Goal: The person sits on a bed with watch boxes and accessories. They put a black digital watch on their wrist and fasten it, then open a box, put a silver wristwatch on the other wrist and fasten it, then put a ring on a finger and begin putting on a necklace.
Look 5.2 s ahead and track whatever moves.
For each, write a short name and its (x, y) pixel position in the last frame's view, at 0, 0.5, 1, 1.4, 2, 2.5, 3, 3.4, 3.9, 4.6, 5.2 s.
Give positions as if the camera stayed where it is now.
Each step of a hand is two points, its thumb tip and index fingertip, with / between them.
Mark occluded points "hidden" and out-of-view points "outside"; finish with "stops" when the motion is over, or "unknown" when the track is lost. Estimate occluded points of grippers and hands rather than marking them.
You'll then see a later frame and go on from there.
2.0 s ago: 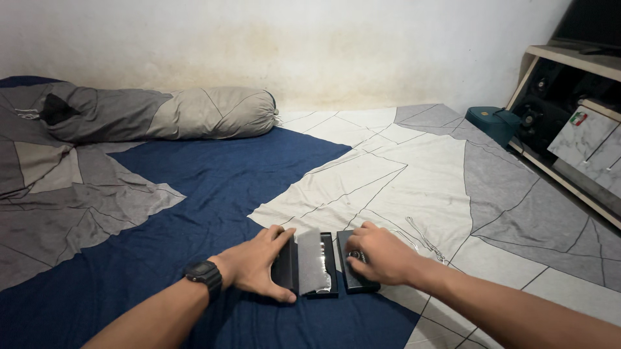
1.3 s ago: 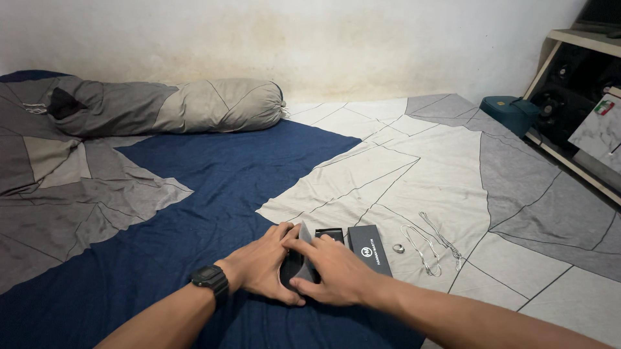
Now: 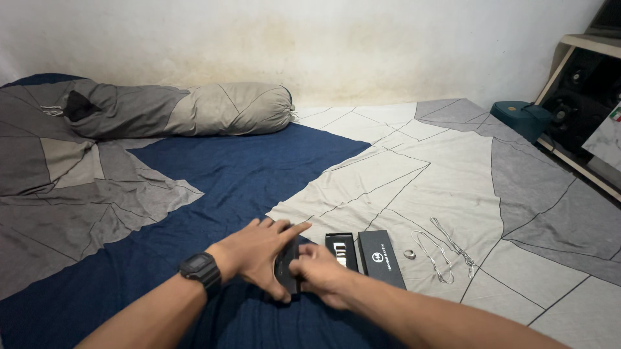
silver metal wristwatch: (341, 255) (341, 255) (340, 282) (343, 280) (360, 238) (359, 213) (366, 222) (357, 222) (339, 221) (325, 225) (326, 228)
black Philipe Ricci box lid: (288, 267) (277, 280) (275, 292) (285, 280) stops
left hand: (281, 301)/(307, 222) (278, 313)/(296, 239) (317, 278)/(315, 231) (343, 263)/(332, 255) (363, 262)/(358, 222) (351, 221)/(354, 197) (357, 234)/(376, 197) (339, 219)/(364, 192) (316, 218)/(309, 220) (306, 209)/(305, 203) (306, 217)/(303, 215)
right hand: (289, 270)/(286, 255) (308, 259)/(304, 254) (340, 249)/(341, 246) (339, 239)/(340, 244) (381, 212)/(377, 218) (387, 230)/(382, 223) (355, 240)/(356, 227) (348, 236)/(347, 223) (332, 229)/(336, 231) (320, 242)/(323, 243) (321, 237)/(322, 241)

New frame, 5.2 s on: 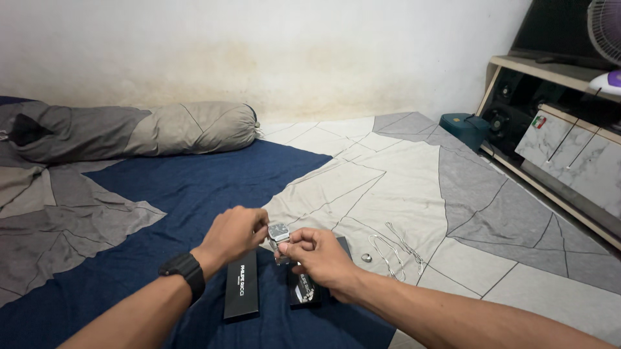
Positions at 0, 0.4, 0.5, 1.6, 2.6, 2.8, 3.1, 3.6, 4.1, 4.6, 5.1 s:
silver metal wristwatch: (278, 235) (282, 231) (283, 228) (305, 225) (309, 229) (312, 227) (307, 215) (315, 202) (338, 212) (345, 211) (346, 188)
left hand: (268, 228)/(265, 227) (271, 230)/(266, 233) (273, 227)/(268, 231) (297, 240)/(311, 216) (295, 234)/(320, 218) (299, 231)/(319, 208) (296, 208)/(300, 204) (316, 222)/(313, 195) (337, 230)/(337, 201) (343, 230)/(347, 197) (335, 215)/(333, 183)
right hand: (280, 245)/(281, 250) (284, 237)/(282, 241) (287, 234)/(285, 238) (317, 234)/(311, 227) (313, 250)/(319, 247) (312, 249)/(314, 249) (319, 249)/(304, 227) (319, 243)/(302, 210) (330, 227)/(321, 186) (323, 231)/(324, 174) (316, 206)/(325, 142)

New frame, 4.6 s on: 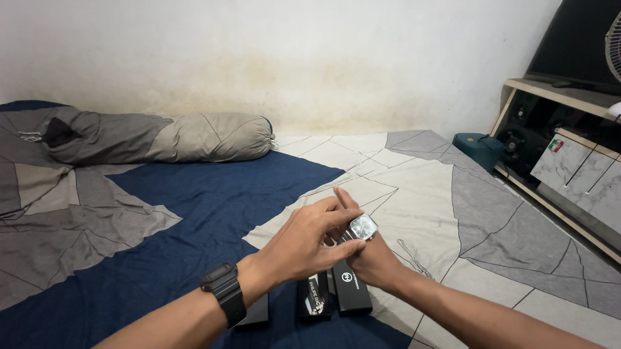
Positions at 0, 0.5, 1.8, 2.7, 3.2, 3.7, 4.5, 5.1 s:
silver metal wristwatch: (362, 228) (365, 206) (344, 238) (354, 255) (365, 222) (363, 199) (361, 198) (360, 223)
left hand: (360, 246)/(364, 215) (352, 231)/(352, 200) (326, 241)/(354, 217) (336, 254)/(369, 229) (316, 182)/(338, 182) (325, 185)/(359, 189) (329, 194)/(360, 194) (355, 195)/(365, 206)
right hand: (338, 245)/(341, 190) (333, 221)/(345, 160) (327, 241)/(319, 229) (332, 263)/(316, 249) (331, 196)/(323, 167) (325, 169)/(327, 145) (324, 169)/(328, 147) (317, 205)/(321, 169)

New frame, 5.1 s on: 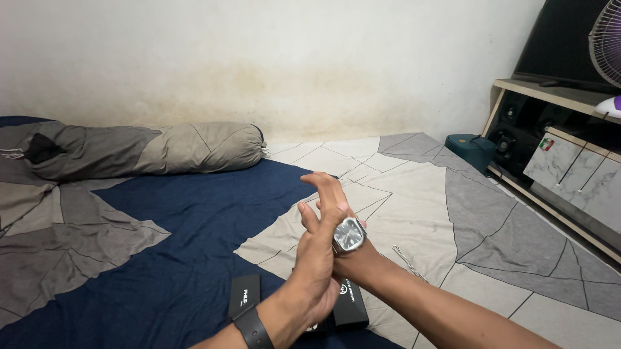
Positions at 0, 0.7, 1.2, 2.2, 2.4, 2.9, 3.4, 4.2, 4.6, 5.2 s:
silver metal wristwatch: (348, 235) (420, 288) (423, 329) (370, 239) (366, 238) (373, 243) (381, 245) (380, 238) (382, 238) (379, 232)
left hand: (342, 206)/(353, 216) (382, 256)/(409, 271) outside/(436, 298) (349, 254)/(331, 252) (348, 272)/(364, 272) (363, 280)/(371, 284) (356, 272)/(371, 281) (365, 279)/(364, 270) (369, 286)/(357, 260) (362, 265)/(355, 252)
right hand: (301, 217)/(304, 179) (310, 207)/(316, 214) (321, 270)/(331, 266) (310, 207)/(311, 203) (308, 203)/(308, 198) (300, 200)/(296, 200) (312, 202)/(307, 202) (324, 193)/(318, 193) (324, 190)/(318, 192) (319, 183)/(318, 187)

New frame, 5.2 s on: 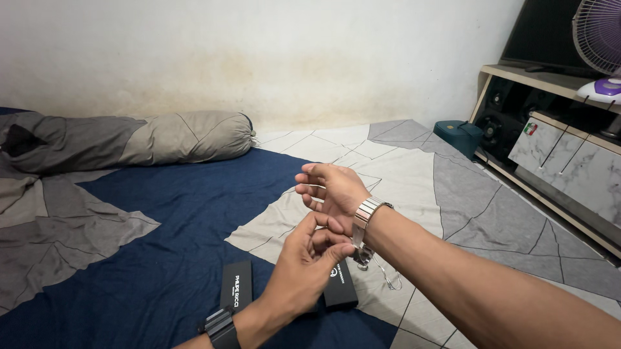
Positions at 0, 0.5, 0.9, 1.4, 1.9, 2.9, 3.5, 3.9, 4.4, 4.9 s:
silver metal wristwatch: (367, 213) (368, 215) (368, 218) (360, 223) (356, 235) (349, 248) (347, 250) (355, 249) (362, 233) (363, 226)
left hand: (351, 244)/(344, 233) (357, 246)/(347, 244) (355, 247)/(347, 246) (351, 241)/(356, 238) (343, 254)/(353, 220) (332, 267)/(336, 261) (335, 268)/(342, 263) (336, 277)/(342, 271) (346, 263)/(348, 230) (347, 242)/(355, 227)
right hand: (308, 168)/(308, 172) (310, 170)/(309, 172) (312, 177)/(310, 181) (309, 189)/(305, 191) (309, 205)/(307, 210) (303, 241)/(305, 235) (310, 212)/(302, 211) (315, 187)/(300, 197) (316, 188)/(305, 199) (311, 196)/(301, 202)

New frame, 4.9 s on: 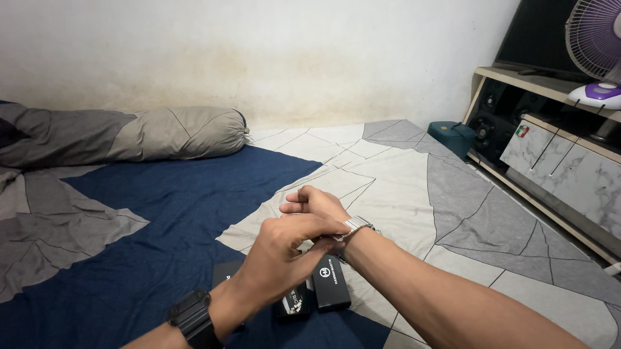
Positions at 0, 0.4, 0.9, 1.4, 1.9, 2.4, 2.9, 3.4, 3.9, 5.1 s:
silver metal wristwatch: (353, 227) (350, 225) (349, 225) (346, 235) (352, 228) (357, 228) (357, 232) (362, 239) (361, 234) (353, 300)
left hand: (337, 244)/(346, 228) (340, 251)/(339, 234) (332, 253)/(332, 238) (331, 256)/(329, 245) (337, 247)/(335, 238) (346, 264)/(347, 238) (334, 274)/(342, 245) (355, 257)/(349, 244) (357, 251)/(329, 227) (337, 315)/(372, 276)
right hand: (301, 195)/(292, 201) (300, 191)/(289, 197) (302, 190)/(293, 194) (286, 199)/(281, 207) (291, 159)/(281, 163) (301, 157)/(292, 162) (301, 171)/(293, 175) (296, 194)/(291, 202) (290, 190)/(284, 202) (282, 315)/(276, 298)

